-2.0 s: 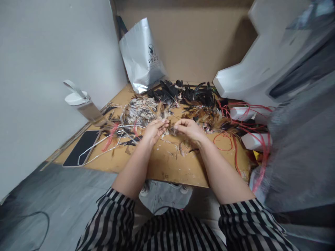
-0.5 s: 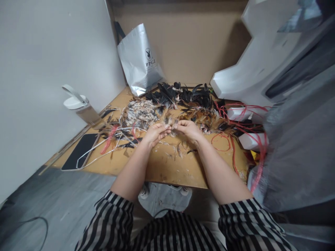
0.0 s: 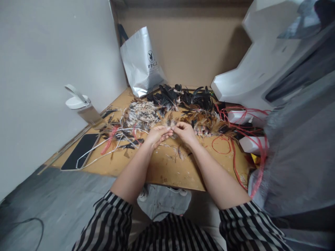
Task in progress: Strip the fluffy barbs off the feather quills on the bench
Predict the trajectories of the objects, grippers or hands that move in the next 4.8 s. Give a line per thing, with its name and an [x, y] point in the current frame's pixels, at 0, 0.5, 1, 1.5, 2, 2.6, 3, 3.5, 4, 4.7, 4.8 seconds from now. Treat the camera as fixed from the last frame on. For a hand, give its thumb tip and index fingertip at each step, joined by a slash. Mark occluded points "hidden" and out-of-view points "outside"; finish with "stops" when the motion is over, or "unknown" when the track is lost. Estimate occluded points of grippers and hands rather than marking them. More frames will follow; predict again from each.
small brown feather: [180, 153] [180, 153] [180, 153] [179, 152] [180, 128] hidden hidden hidden hidden hidden hidden
right hand: [172, 128]/[175, 130] [173, 127]/[177, 130] [172, 128]/[175, 131] [179, 157]/[184, 157] [181, 130]/[182, 132] [171, 124]/[171, 125] [173, 126]/[173, 124] [174, 124]/[172, 125] [172, 128]/[172, 128] [172, 127]/[171, 130] [172, 125]/[172, 128]

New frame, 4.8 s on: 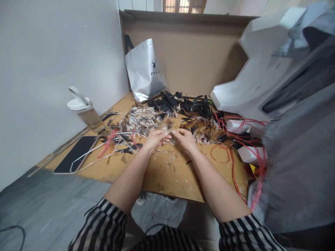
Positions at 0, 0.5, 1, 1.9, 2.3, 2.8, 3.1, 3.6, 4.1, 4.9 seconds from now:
bunch of brown feathers: [167, 126] [170, 129] [165, 125] [161, 125] [160, 124] [164, 126] [167, 129] [168, 129] [168, 129] [160, 123]
left hand: [169, 134]/[169, 136] [172, 137]/[173, 139] [168, 134]/[169, 133] [164, 132]/[165, 130] [164, 131]/[165, 131] [168, 135]/[169, 134] [169, 137]/[170, 137] [169, 137]/[169, 137] [169, 136]/[170, 137] [163, 130]/[163, 130]
right hand: [172, 132]/[171, 134] [172, 131]/[175, 137] [168, 139]/[168, 129] [172, 145]/[174, 146] [169, 153]/[171, 154] [176, 130]/[176, 133] [176, 130]/[176, 132] [173, 131]/[173, 131] [171, 133]/[172, 135] [161, 149]/[162, 148]

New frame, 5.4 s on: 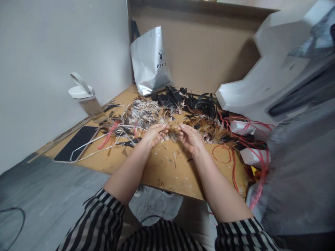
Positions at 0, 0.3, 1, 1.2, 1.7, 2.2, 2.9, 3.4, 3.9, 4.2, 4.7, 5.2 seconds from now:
bunch of brown feathers: [164, 119] [164, 119] [166, 121] [166, 121] [168, 122] [169, 122] [171, 123] [172, 124] [174, 123] [175, 125] [165, 116] [164, 116]
left hand: [167, 126]/[167, 126] [167, 127]/[169, 126] [170, 131]/[170, 129] [170, 131]/[170, 128] [172, 130]/[174, 129] [171, 131]/[172, 130] [173, 132]/[171, 132] [173, 133]/[173, 133] [175, 133]/[174, 135] [174, 133]/[173, 136] [164, 123]/[164, 125] [164, 123]/[164, 125]
right hand: [180, 126]/[179, 126] [182, 126]/[184, 124] [171, 131]/[170, 130] [170, 132]/[169, 134] [177, 127]/[176, 127] [175, 128]/[173, 128] [177, 128]/[176, 129] [175, 129]/[175, 130] [175, 129]/[175, 132] [175, 130]/[174, 133] [183, 127]/[181, 127] [178, 139]/[178, 141]

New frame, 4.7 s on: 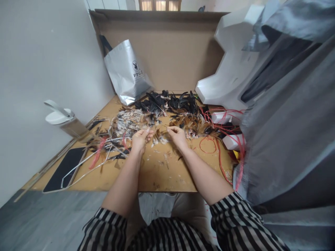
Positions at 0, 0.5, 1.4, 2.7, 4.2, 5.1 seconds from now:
bunch of brown feathers: [149, 123] [148, 123] [156, 129] [154, 127] [156, 127] [159, 129]
left hand: [150, 129]/[151, 131] [150, 129]/[151, 131] [161, 136]/[161, 138] [157, 133]/[157, 135] [160, 135]/[160, 136] [163, 137]/[163, 139]
right hand: [168, 130]/[167, 129] [167, 141]/[167, 143] [164, 139]/[163, 140] [167, 138]/[169, 139] [159, 131]/[161, 133] [159, 133]/[162, 136]

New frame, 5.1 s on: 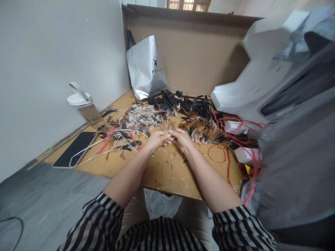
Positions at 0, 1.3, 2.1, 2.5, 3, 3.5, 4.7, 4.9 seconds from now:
bunch of brown feathers: [169, 127] [162, 124] [167, 127] [169, 127] [169, 128] [162, 123] [164, 127] [165, 127]
left hand: [172, 136]/[172, 138] [164, 129]/[165, 130] [169, 134]/[168, 136] [170, 135]/[170, 137] [171, 135]/[170, 137] [165, 130]/[165, 131] [167, 133]/[167, 134] [168, 133]/[168, 135]

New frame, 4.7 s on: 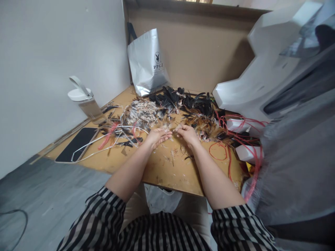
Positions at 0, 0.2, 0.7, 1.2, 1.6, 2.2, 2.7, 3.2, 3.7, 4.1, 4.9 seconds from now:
bunch of brown feathers: [165, 123] [167, 124] [170, 124] [172, 123] [174, 123] [174, 121] [171, 121] [149, 108] [139, 104] [139, 107] [153, 117]
left hand: [169, 130]/[169, 131] [169, 130]/[170, 132] [171, 131]/[170, 134] [173, 131]/[172, 134] [174, 132]/[174, 134] [173, 132]/[174, 135] [171, 129]/[171, 133] [155, 117]/[158, 119] [146, 112]/[150, 115] [148, 113]/[150, 114] [159, 123]/[161, 122]
right hand: [175, 130]/[176, 131] [174, 130]/[176, 132] [172, 129]/[174, 131] [172, 129]/[173, 131] [172, 130]/[174, 133] [172, 129]/[174, 133] [177, 124]/[178, 123] [154, 142]/[153, 143] [145, 144]/[147, 146] [174, 127]/[174, 129] [172, 139]/[172, 140]

